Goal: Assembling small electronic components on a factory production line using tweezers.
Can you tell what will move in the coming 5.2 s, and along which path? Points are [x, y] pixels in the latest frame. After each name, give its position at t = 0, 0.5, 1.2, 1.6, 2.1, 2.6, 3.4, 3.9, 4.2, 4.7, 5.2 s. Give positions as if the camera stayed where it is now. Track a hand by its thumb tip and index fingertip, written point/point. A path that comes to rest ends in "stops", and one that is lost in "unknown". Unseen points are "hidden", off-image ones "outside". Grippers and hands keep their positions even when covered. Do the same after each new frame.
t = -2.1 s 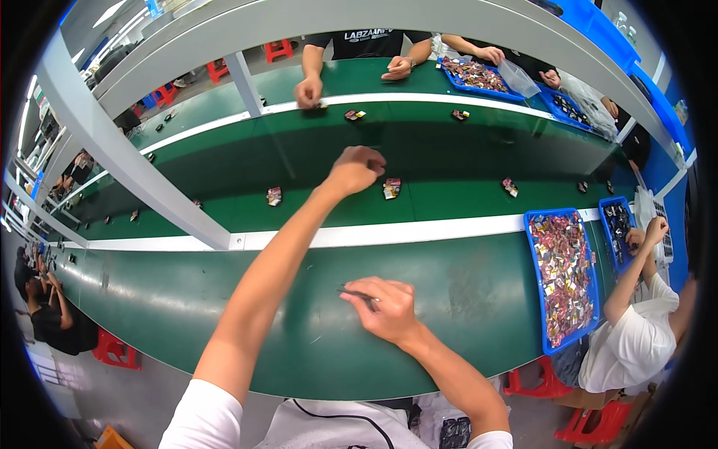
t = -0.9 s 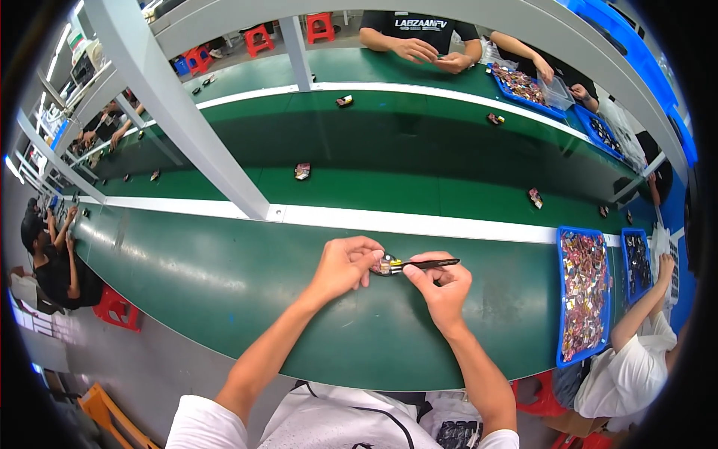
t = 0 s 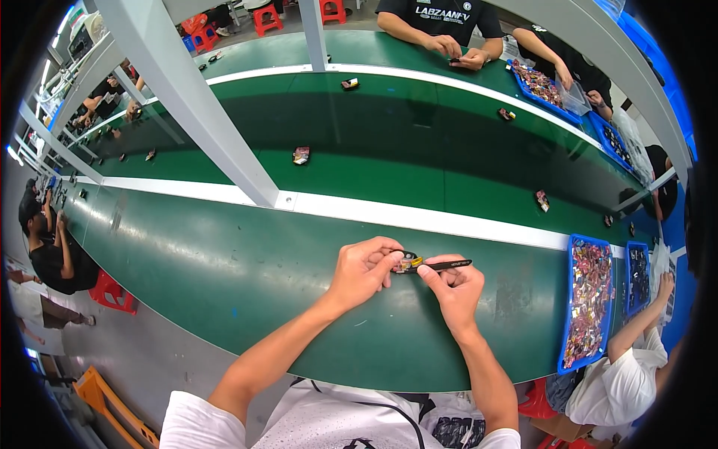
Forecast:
black tweezers: [443, 265] [445, 266] [442, 277] [441, 279] [440, 281] [439, 280] [438, 290] [434, 287] [431, 288] [426, 289] [426, 271]
small black electronic module with battery: [407, 264] [408, 264] [410, 264] [410, 265] [409, 265] [408, 265] [409, 267] [408, 266] [406, 262] [403, 262] [357, 155]
left hand: [397, 256]/[401, 250] [398, 255]/[402, 250] [398, 252]/[405, 252] [398, 251]/[405, 252] [398, 252]/[404, 251] [397, 254]/[403, 252] [400, 261]/[405, 255] [401, 262]/[404, 254] [398, 255]/[401, 251] [400, 255]/[400, 253] [356, 147]/[349, 146]
right hand: [423, 267]/[428, 263] [424, 268]/[429, 265] [421, 273]/[427, 271] [419, 276]/[426, 272] [418, 277]/[425, 275] [418, 278]/[424, 273] [416, 284]/[421, 283] [415, 282]/[421, 280] [413, 280]/[417, 279] [412, 279]/[412, 280] [415, 267]/[424, 264]

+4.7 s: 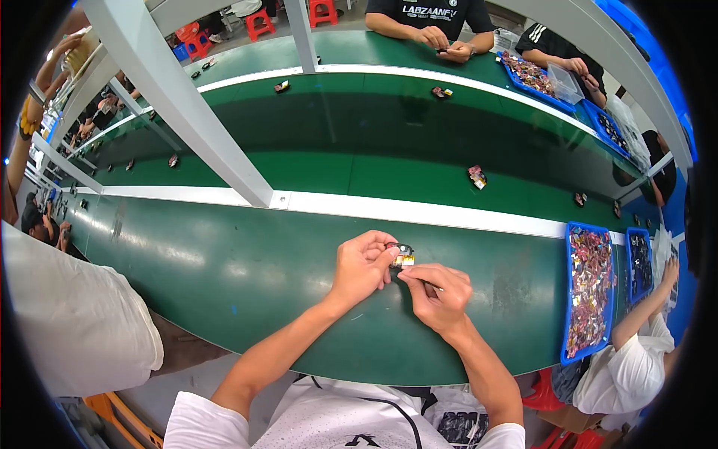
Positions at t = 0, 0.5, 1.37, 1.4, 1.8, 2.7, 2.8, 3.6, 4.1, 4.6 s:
black tweezers: [423, 282] [422, 264] [418, 263] [417, 262] [447, 249] [438, 257] [440, 255] [440, 268] stops
small black electronic module with battery: [401, 256] [350, 152] [317, 149] stops
small black electronic module with battery: [477, 176] [477, 176] [469, 178] [467, 177] [417, 228] [401, 260] stops
left hand: [396, 249]/[397, 247] [349, 144]/[343, 144] [444, 160]/[435, 159] [442, 158]/[435, 157] [399, 207]/[398, 209] [397, 249]/[399, 246] stops
right hand: [409, 272]/[409, 273] [412, 260]/[420, 257] [407, 261]/[413, 255] [407, 261]/[414, 256] [429, 251]/[433, 245] [417, 261]/[424, 256] [420, 260]/[425, 256] [418, 265]/[424, 261] stops

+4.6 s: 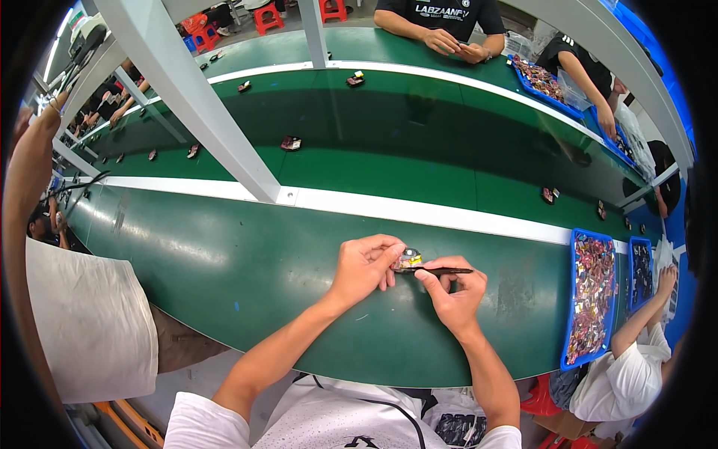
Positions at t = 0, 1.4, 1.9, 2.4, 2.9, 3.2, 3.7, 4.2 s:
black tweezers: [442, 271] [434, 283] [427, 283] [432, 265] [414, 270] [421, 271] [424, 265] [435, 261]
small black electronic module with battery: [407, 262] [411, 262] [408, 260] [366, 161] [333, 160] stops
small black electronic module with battery: [550, 194] [550, 194] [550, 194] [550, 194] [550, 194] [489, 183] [449, 173] [392, 226]
left hand: [399, 247]/[404, 248] [403, 257]/[406, 248] [404, 251]/[404, 247] [363, 148]/[350, 144] [498, 168]/[491, 168] [503, 178]/[492, 175] [454, 170]/[454, 175] [387, 228]/[389, 222]
right hand: [420, 270]/[427, 265] [415, 276]/[421, 274] [413, 275]/[415, 276] [417, 259]/[425, 258] [407, 264]/[415, 263] [413, 264]/[418, 263] [412, 264]/[420, 261] [422, 259]/[432, 256]

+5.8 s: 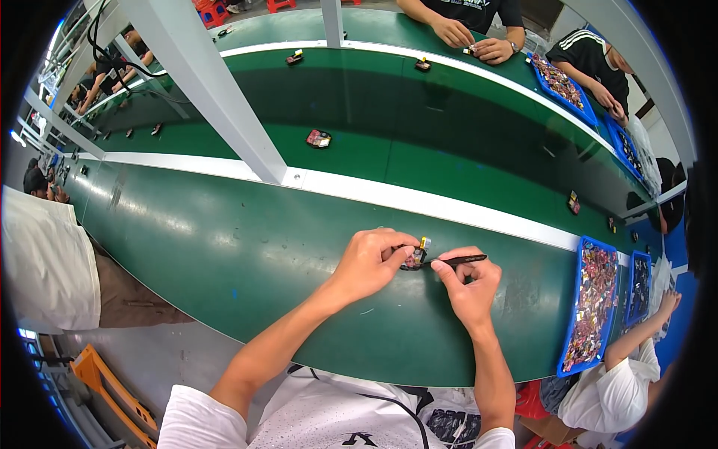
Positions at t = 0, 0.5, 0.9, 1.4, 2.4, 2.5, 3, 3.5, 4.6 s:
black tweezers: [454, 260] [468, 261] [466, 266] [462, 272] [461, 269] [458, 271] [456, 279] [445, 268] [432, 271]
small black electronic module with battery: [413, 256] [425, 261] [426, 258] [428, 257] [425, 254] [426, 253] [424, 255] [402, 215] [305, 138]
small black electronic module with battery: [573, 202] [573, 202] [573, 202] [573, 202] [573, 202] [573, 202] [573, 202] [573, 202] [510, 182]
left hand: [408, 248]/[415, 242] [418, 247]/[427, 249] [415, 244]/[425, 246] [417, 244]/[427, 244] [418, 249]/[426, 239] [418, 250]/[426, 240] [418, 252]/[425, 244] [390, 206]/[393, 202] [522, 189]/[505, 176]
right hand: [437, 260]/[444, 258] [446, 263]/[454, 259] [441, 265]/[449, 261] [437, 267]/[445, 266] [439, 265]/[447, 262] [437, 267]/[445, 263] [433, 272]/[440, 271] [428, 265]/[437, 262] [423, 262]/[430, 258]

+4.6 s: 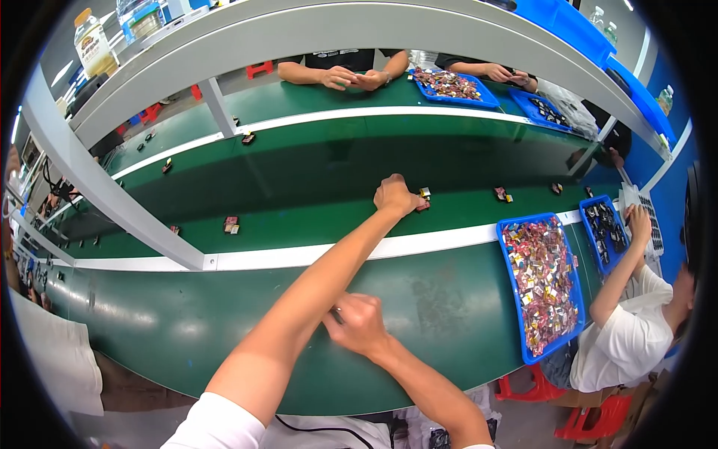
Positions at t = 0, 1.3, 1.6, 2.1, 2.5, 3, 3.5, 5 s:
black tweezers: [335, 313] [349, 292] [348, 294] [350, 292] [351, 291] [351, 298] [355, 301] [351, 304]
small black electronic module with battery: [422, 200] [260, 290] [264, 291] [265, 294] stops
left hand: [425, 203]/[403, 198] [304, 284]/[304, 276] [309, 289]/[308, 280] [310, 291]/[311, 280] [308, 285]/[315, 281] [305, 286]/[319, 288] [308, 296]/[321, 288] [309, 298]/[321, 290]

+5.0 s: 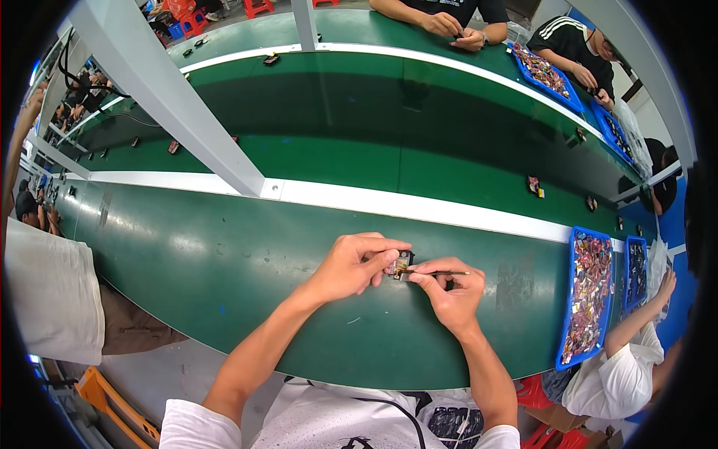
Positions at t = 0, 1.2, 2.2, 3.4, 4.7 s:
black tweezers: [441, 273] [437, 276] [432, 285] [422, 264] [446, 254]
small black electronic module with battery: [399, 264] [398, 261] [397, 257] [317, 132] [317, 132]
small black electronic module with battery: [535, 185] [535, 185] [535, 185] [535, 185] [406, 266]
left hand: [394, 255]/[407, 248] [396, 269]/[405, 249] [394, 258]/[401, 247] [442, 131]/[441, 127] [396, 242]/[399, 239]
right hand: [415, 273]/[421, 270] [414, 274]/[421, 271] [410, 276]/[415, 276] [408, 259]/[416, 259] [424, 255]/[432, 252]

